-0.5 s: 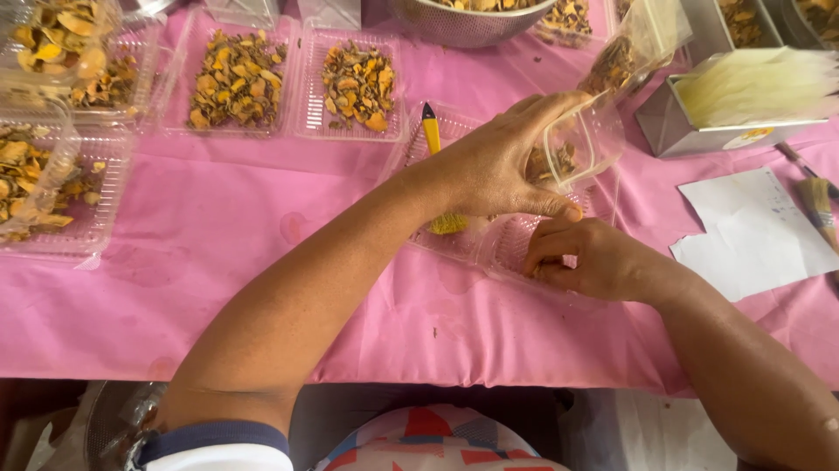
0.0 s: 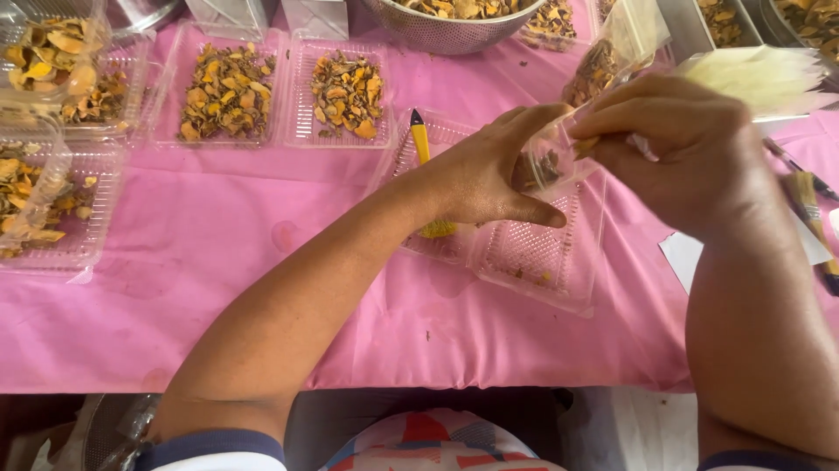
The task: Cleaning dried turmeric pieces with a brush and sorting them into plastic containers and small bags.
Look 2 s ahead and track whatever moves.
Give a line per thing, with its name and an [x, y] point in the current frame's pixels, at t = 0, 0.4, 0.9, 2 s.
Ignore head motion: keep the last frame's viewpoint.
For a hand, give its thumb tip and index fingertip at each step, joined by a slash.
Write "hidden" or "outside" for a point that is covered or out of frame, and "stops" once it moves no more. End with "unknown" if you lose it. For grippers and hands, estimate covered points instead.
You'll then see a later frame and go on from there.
right hand: [571, 142]/[574, 130] [637, 106]/[632, 100] [541, 267]/[541, 282] [577, 149]/[570, 120]

